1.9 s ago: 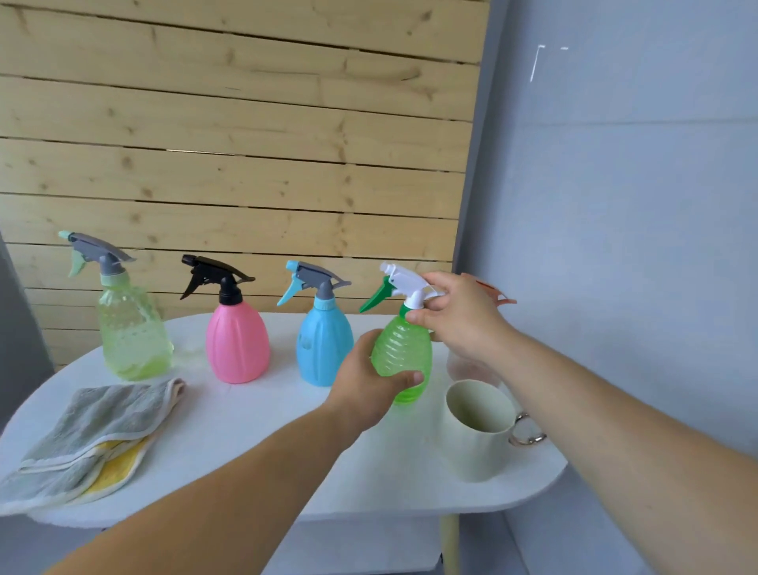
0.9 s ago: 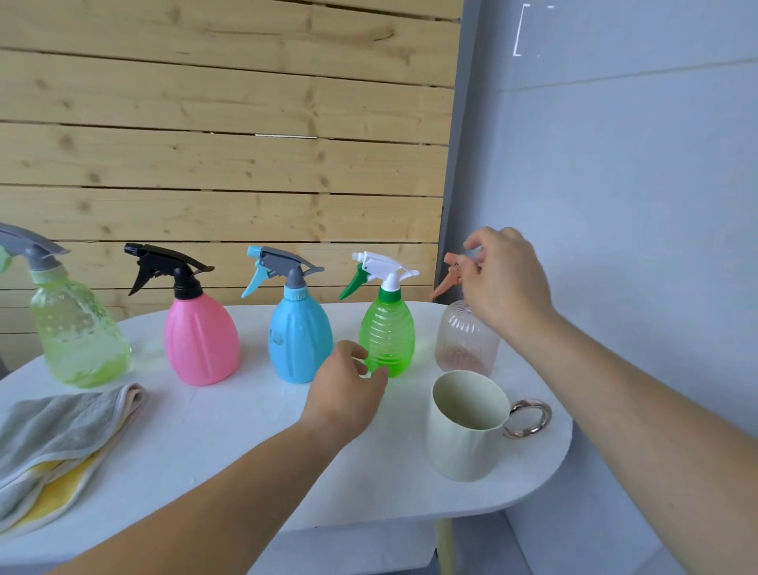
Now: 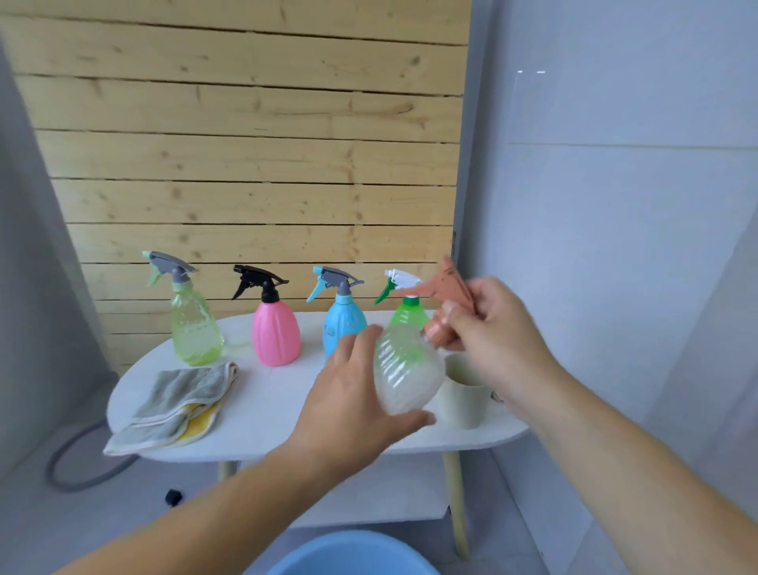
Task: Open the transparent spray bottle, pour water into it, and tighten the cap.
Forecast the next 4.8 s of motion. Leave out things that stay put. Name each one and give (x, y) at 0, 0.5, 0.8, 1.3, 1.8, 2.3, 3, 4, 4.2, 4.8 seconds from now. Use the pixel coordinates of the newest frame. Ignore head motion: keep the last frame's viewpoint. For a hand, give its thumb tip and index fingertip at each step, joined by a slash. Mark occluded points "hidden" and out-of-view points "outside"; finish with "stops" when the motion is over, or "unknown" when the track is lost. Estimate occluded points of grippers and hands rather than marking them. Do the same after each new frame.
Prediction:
transparent ribbed bottle: (406, 371) (297, 531) (299, 533) (311, 527) (258, 504) (273, 511) (316, 497) (349, 543) outside outside
orange spray head: (448, 289) (359, 420) (363, 425) (385, 422) (437, 353) (379, 382) (374, 386) stops
cream mug with ring handle: (463, 392) (463, 392) (463, 392) (463, 392) (463, 392) (463, 392) (463, 392) (431, 407) (380, 499) outside
left hand: (435, 419)/(387, 324) (331, 571)/(304, 455) (332, 569)/(311, 457) (340, 555)/(313, 451) (291, 503)/(252, 466) (307, 518)/(266, 454) (343, 506)/(306, 445) (367, 564)/(345, 486) outside/(296, 535) outside
right hand: (447, 299)/(444, 300) (344, 474)/(343, 436) (342, 473)/(339, 434) (359, 457)/(358, 429) (402, 367)/(410, 368) (350, 389)/(365, 379) (387, 369)/(385, 368) (477, 418)/(469, 434) (436, 486)/(433, 521) outside

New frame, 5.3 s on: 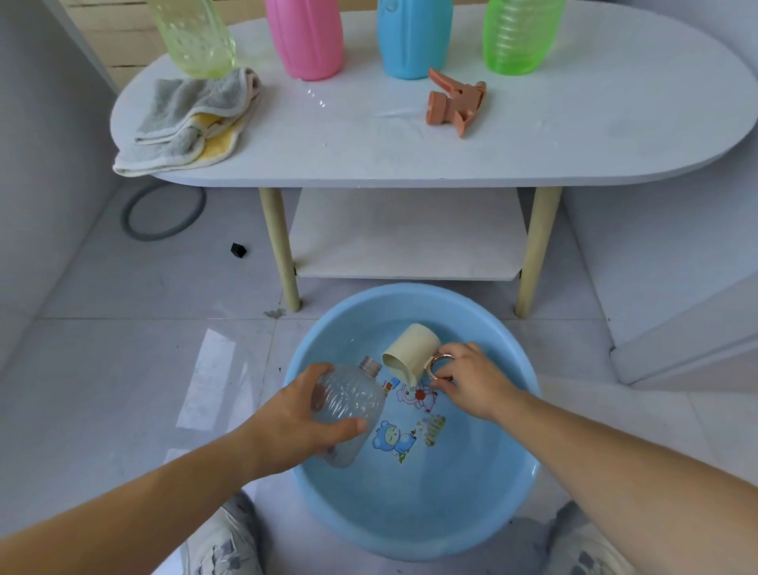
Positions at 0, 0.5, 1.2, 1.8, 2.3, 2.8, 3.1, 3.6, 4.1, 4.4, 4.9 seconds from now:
transparent ribbed bottle: (348, 407) (342, 408) (323, 350) (351, 315) (367, 302) (363, 308) (365, 311) (367, 314) (367, 316) stops
cream mug with ring handle: (411, 352) (411, 353) (363, 336) hidden hidden hidden hidden hidden hidden hidden hidden
left hand: (364, 422)/(340, 365) (359, 419)/(336, 368) (347, 378)/(310, 312) (383, 375)/(339, 249) (397, 351)/(351, 243) (397, 350)/(346, 245) (400, 356)/(351, 250) (397, 356)/(351, 254) (400, 360)/(353, 254) stops
right hand: (430, 381)/(431, 381) (430, 382)/(435, 382) (442, 317)/(442, 336) (533, 173)/(517, 234) (540, 179)/(520, 218) (528, 180)/(514, 220) (529, 178)/(520, 211) (532, 183)/(516, 210) (527, 183)/(509, 198) (528, 189)/(510, 200) (522, 202)/(503, 203)

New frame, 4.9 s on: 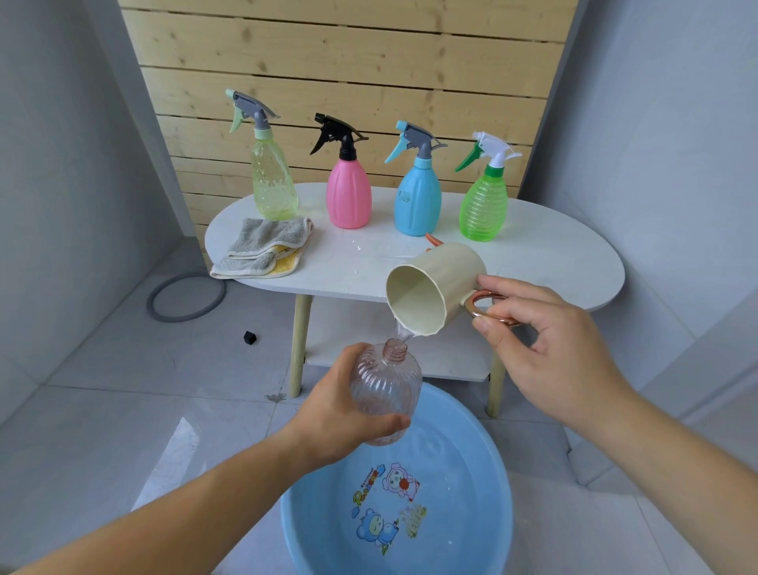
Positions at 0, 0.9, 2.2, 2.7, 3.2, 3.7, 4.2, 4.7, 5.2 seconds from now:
transparent ribbed bottle: (385, 390) (385, 391) (363, 437) (362, 439) (355, 427) (361, 397) (381, 392) stops
cream mug with ring handle: (434, 288) (414, 292) (403, 433) (401, 438) (393, 459) (425, 352) (432, 306) stops
left hand: (406, 421)/(376, 347) (405, 422)/(374, 349) (381, 468)/(360, 406) (373, 469)/(361, 408) (367, 458)/(356, 401) (385, 430)/(360, 361) (403, 426)/(376, 355) stops
right hand: (480, 324)/(471, 323) (465, 340)/(467, 346) (419, 462)/(422, 467) (417, 471)/(419, 476) (414, 455)/(426, 470) (471, 358)/(472, 377) (497, 317)/(488, 340) (495, 325)/(480, 329) (491, 324)/(482, 335)

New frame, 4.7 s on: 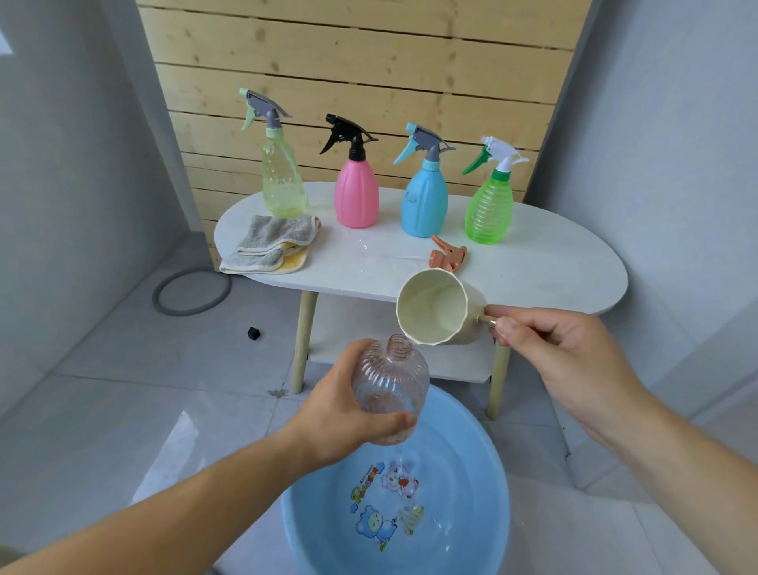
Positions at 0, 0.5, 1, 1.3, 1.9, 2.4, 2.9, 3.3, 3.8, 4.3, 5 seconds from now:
transparent ribbed bottle: (391, 389) (390, 391) (390, 392) (391, 393) (390, 395) (390, 396) (389, 397) (389, 398) (388, 399) (377, 409) (370, 423)
cream mug with ring handle: (439, 307) (438, 305) (442, 304) (441, 305) (442, 302) (442, 298) (441, 296) (438, 295) (427, 303) (433, 418) (403, 431)
left hand: (410, 421)/(383, 345) (407, 421)/(383, 348) (410, 423)/(383, 350) (407, 425)/(384, 352) (409, 427)/(383, 350) (410, 426)/(382, 352) (407, 426)/(381, 352) (409, 428)/(382, 354) (408, 430)/(381, 355) (393, 444)/(375, 376) (389, 455)/(369, 396)
right hand: (499, 325)/(485, 329) (495, 324)/(486, 335) (496, 325)/(488, 334) (495, 327)/(488, 337) (492, 327)/(485, 334) (493, 328)/(484, 332) (493, 333)/(484, 338) (486, 339)/(482, 344) (471, 340)/(468, 350) (446, 400)/(450, 423) (418, 457)/(421, 466)

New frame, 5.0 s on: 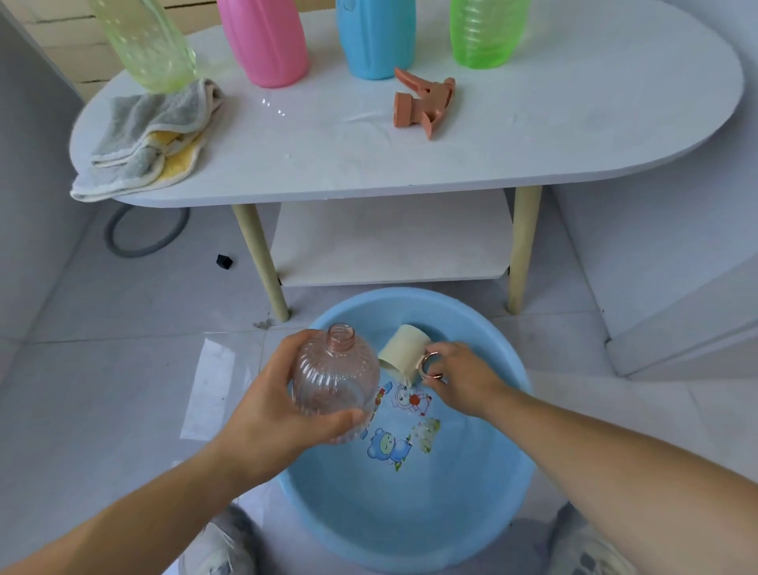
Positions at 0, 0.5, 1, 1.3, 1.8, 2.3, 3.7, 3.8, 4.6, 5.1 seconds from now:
transparent ribbed bottle: (335, 381) (326, 382) (301, 363) (289, 346) (302, 341) (305, 343) (311, 350) (313, 350) stops
cream mug with ring handle: (404, 352) (405, 360) (386, 345) (378, 280) (343, 214) (324, 195) (322, 186) (322, 182) (332, 167) (337, 165)
left hand: (363, 423)/(334, 339) (352, 423)/(324, 339) (330, 404)/(299, 329) (329, 392)/(280, 294) (345, 390)/(292, 286) (347, 399)/(299, 282) (354, 395)/(299, 290) (354, 390)/(299, 292) (357, 401)/(303, 289) (358, 400)/(303, 290)
right hand: (425, 379)/(431, 386) (431, 387)/(443, 402) (419, 341)/(430, 356) (451, 283)/(471, 315) (477, 222)/(462, 261) (469, 198)/(453, 266) (469, 217)/(452, 274) (470, 213)/(449, 267) (473, 215)/(460, 266) (467, 227)/(440, 249)

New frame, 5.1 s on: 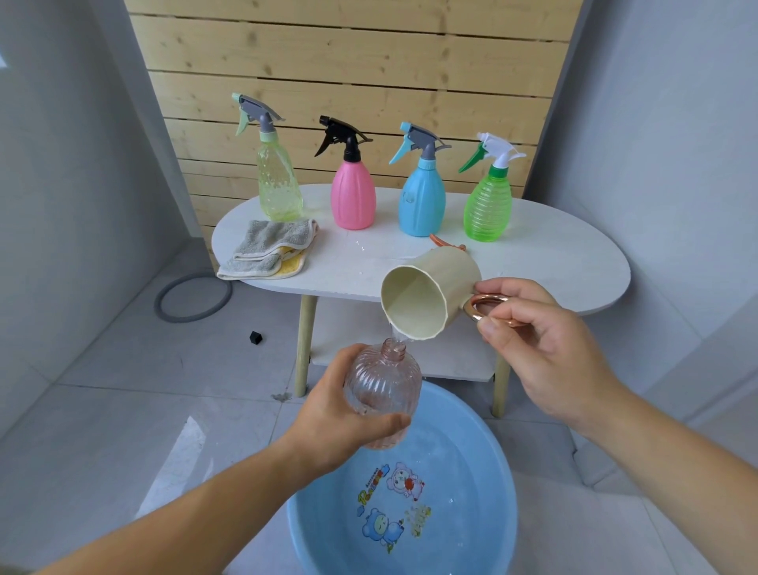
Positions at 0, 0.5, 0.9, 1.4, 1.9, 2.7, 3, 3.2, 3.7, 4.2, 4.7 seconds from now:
transparent ribbed bottle: (383, 391) (383, 394) (383, 396) (376, 397) (367, 412) (365, 417) (362, 415) (364, 408) (381, 394) (393, 389) (394, 388)
cream mug with ring handle: (430, 292) (429, 290) (428, 287) (426, 327) (431, 454) (421, 449) (407, 435) (412, 406) (452, 320) (441, 290) (441, 293)
left hand: (407, 422)/(379, 352) (406, 424)/(379, 355) (404, 426)/(377, 357) (400, 430)/(374, 358) (386, 448)/(369, 383) (384, 455)/(367, 391) (378, 451)/(363, 387) (382, 444)/(366, 378) (407, 427)/(380, 357) (419, 420)/(391, 351) (423, 417)/(391, 346)
right hand: (483, 324)/(470, 333) (482, 326)/(475, 341) (479, 332)/(480, 345) (469, 333)/(465, 362) (445, 434)/(444, 449) (424, 420)/(425, 436) (422, 419)/(420, 433) (434, 392)/(432, 407) (510, 323)/(500, 340) (512, 306)/(500, 325) (504, 318)/(489, 324)

